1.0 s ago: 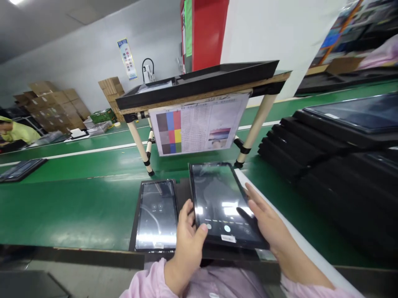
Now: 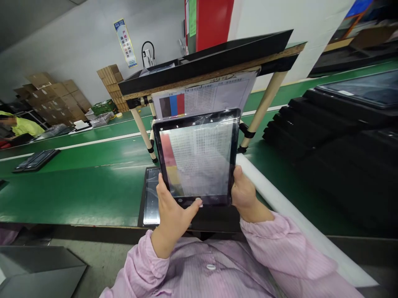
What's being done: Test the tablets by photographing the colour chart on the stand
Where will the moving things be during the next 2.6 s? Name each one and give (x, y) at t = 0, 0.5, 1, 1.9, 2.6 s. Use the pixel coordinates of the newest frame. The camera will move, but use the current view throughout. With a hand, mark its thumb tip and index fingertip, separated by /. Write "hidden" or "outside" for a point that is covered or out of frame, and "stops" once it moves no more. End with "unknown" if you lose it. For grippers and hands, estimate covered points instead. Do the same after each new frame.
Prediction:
black tablet: (198, 160) (194, 168) (196, 190) (210, 193) (210, 193)
left hand: (195, 197)/(157, 175) (168, 199)/(158, 178) (161, 191)/(155, 177) (171, 210)/(175, 201) (166, 202)/(168, 196)
right hand: (236, 164)/(211, 164) (237, 169)/(206, 168) (237, 174)/(235, 141) (211, 188)/(204, 185) (232, 191)/(222, 190)

